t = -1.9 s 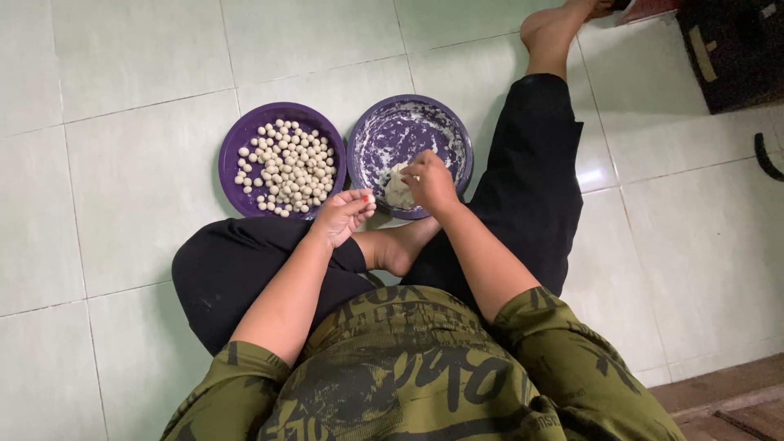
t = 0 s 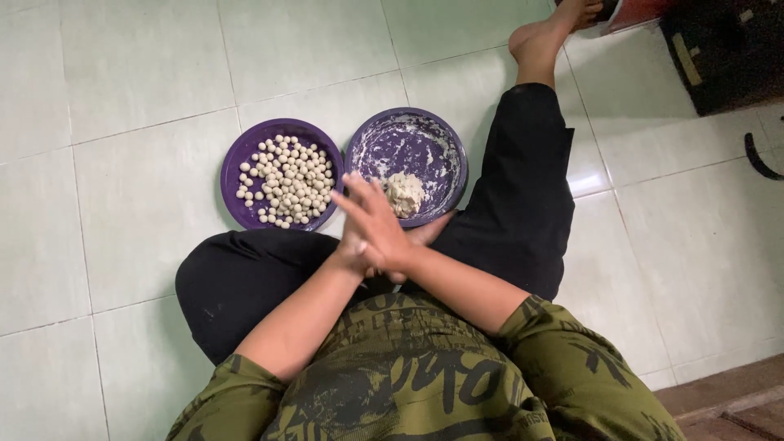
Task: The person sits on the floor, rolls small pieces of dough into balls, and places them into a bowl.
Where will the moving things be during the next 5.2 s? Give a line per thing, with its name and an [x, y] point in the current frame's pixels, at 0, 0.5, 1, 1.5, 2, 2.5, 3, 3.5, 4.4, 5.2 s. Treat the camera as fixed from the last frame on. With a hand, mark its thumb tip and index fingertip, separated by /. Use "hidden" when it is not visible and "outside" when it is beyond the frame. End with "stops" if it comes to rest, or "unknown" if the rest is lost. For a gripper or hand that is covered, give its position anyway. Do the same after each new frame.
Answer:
left hand: [335, 209]/[354, 183] [350, 195]/[344, 179] [324, 184]/[347, 152] [358, 209]/[361, 162] [365, 207]/[366, 160] [352, 201]/[357, 152] [340, 174]/[344, 131] [327, 173]/[343, 128] [327, 182]/[316, 173] [373, 190]/[370, 176]
right hand: [359, 237]/[335, 184] [371, 234]/[345, 176] [405, 193]/[373, 139] [400, 197]/[373, 151] [418, 192]/[391, 142] [419, 203]/[388, 144] [431, 206]/[394, 137] [414, 191]/[394, 134] [424, 160]/[427, 150] [408, 180]/[409, 171]

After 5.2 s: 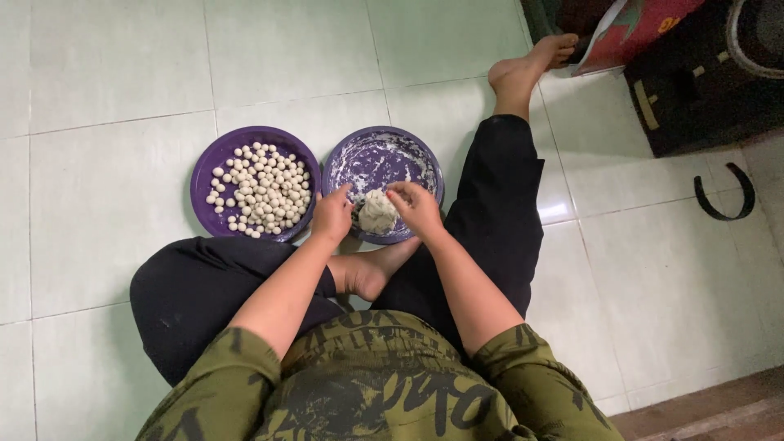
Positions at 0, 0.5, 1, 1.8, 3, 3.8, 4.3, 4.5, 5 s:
left hand: [351, 204]/[349, 190] [354, 225]/[345, 211] [356, 226]/[359, 214] [343, 210]/[350, 201] [323, 209]/[342, 191] [345, 213]/[379, 195] [340, 213]/[361, 169] [328, 211]/[342, 170] [314, 200]/[333, 162]
right hand: [388, 197]/[389, 189] [349, 242]/[348, 222] [357, 236]/[361, 226] [355, 227]/[355, 219] [347, 247]/[329, 189] [385, 232]/[364, 179] [415, 209]/[380, 158] [394, 235]/[368, 173] [376, 230]/[365, 176]

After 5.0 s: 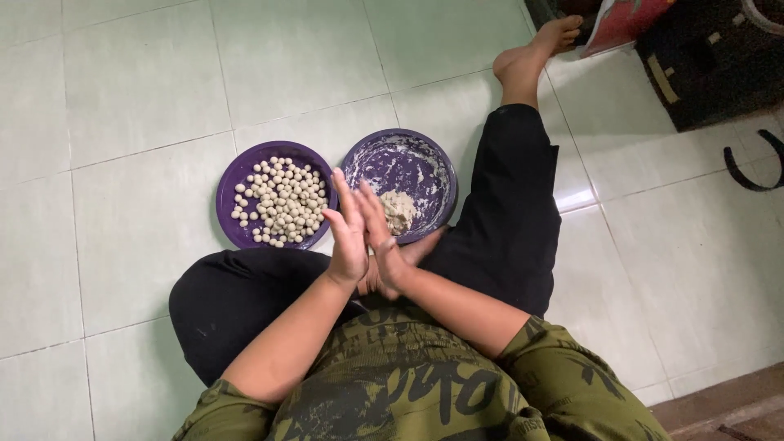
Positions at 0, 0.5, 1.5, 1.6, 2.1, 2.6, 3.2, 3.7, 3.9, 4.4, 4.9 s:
small dough ball: hidden hidden hidden hidden hidden [275, 202] [286, 208] [310, 215] hidden hidden hidden
left hand: [321, 209]/[337, 171] [335, 215]/[355, 172] [355, 218]/[365, 189] [350, 218]/[364, 191] [346, 217]/[364, 205] [285, 199]/[276, 189] [295, 203]/[284, 195] [318, 217]/[313, 206] [353, 229]/[345, 205] [392, 243]/[383, 196] [382, 238]/[387, 201]
right hand: [381, 233]/[367, 181] [395, 221]/[374, 170] [394, 236]/[363, 180] [371, 237]/[351, 192] [361, 247]/[344, 202] [393, 226]/[394, 198] [402, 214]/[400, 197] [400, 218]/[401, 199] [388, 225]/[394, 198] [391, 212]/[392, 202] [397, 223]/[392, 206]

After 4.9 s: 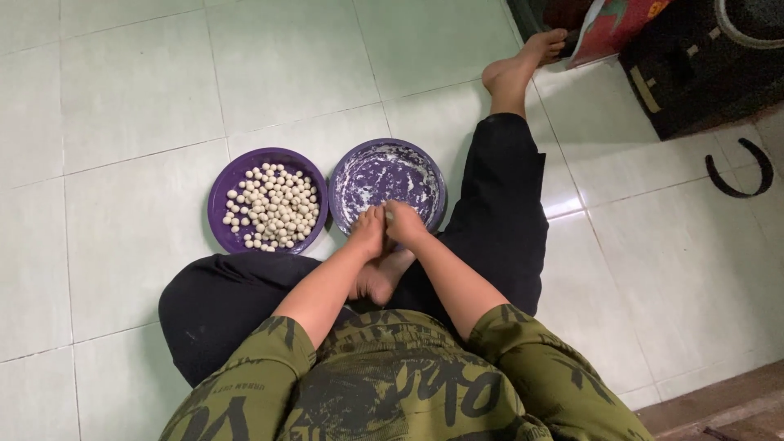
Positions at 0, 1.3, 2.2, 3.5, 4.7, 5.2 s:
left hand: [376, 242]/[381, 205] [398, 234]/[381, 227] [397, 247]/[386, 202] [354, 179]/[353, 189] [357, 202]/[350, 174] [321, 173]/[327, 158]
right hand: [391, 227]/[386, 211] [388, 243]/[384, 223] [389, 194]/[396, 198] [407, 183]/[362, 185] [393, 190]/[371, 170] [374, 192]/[369, 168]

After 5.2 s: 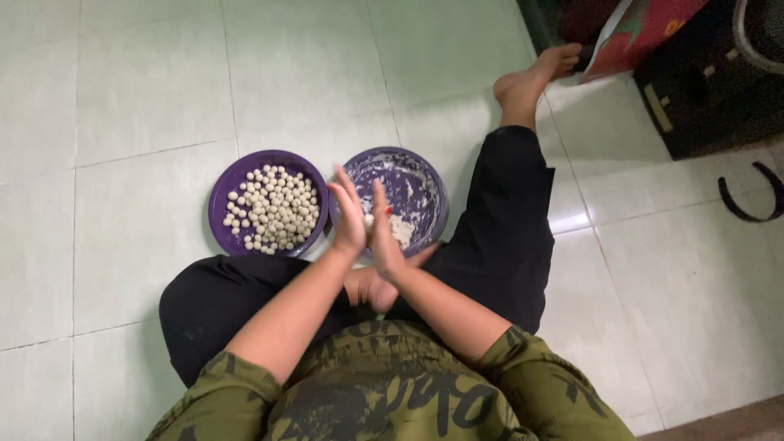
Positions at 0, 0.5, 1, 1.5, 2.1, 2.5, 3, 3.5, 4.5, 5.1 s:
small dough ball: [369, 220] [379, 210] [375, 215] [371, 210] [414, 183] [410, 188] hidden hidden hidden hidden
left hand: [332, 176]/[338, 161] [377, 208]/[386, 220] [371, 211]/[373, 222] [370, 206]/[371, 216] [380, 212]/[380, 212] [390, 220]/[381, 202] [379, 244]/[376, 232] [385, 249]/[375, 245] [349, 205]/[368, 209] [352, 205]/[380, 207]
right hand: [383, 198]/[379, 173] [384, 192]/[381, 182] [371, 223]/[374, 210] [370, 212]/[372, 207] [409, 182]/[410, 178] [417, 177]/[407, 184] [396, 200]/[394, 191] [400, 193]/[391, 195] [372, 223]/[373, 218] [381, 226]/[362, 182]

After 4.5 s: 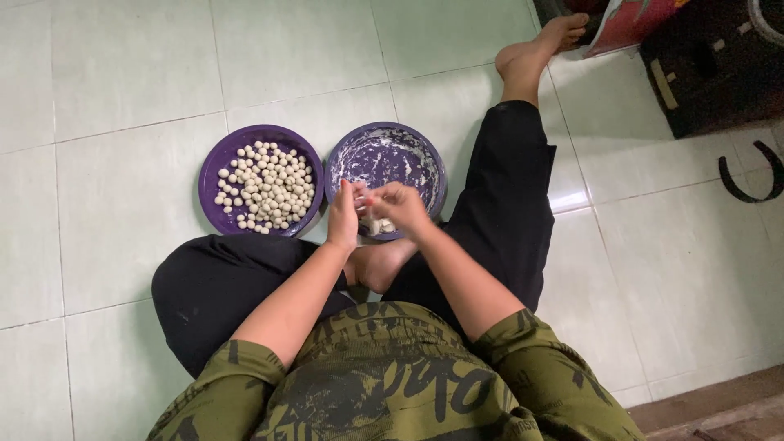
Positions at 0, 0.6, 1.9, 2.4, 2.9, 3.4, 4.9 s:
left hand: [345, 182]/[364, 186] [348, 182]/[376, 184] [345, 196]/[368, 169] [337, 186]/[361, 158] [331, 187]/[346, 149] [320, 182]/[333, 151] [318, 180]/[331, 150]
right hand: [369, 201]/[369, 196] [379, 204]/[358, 158] [412, 203]/[386, 145] [408, 206]/[380, 151] [412, 206]/[385, 159] [385, 218]/[360, 166] [410, 192]/[390, 140]

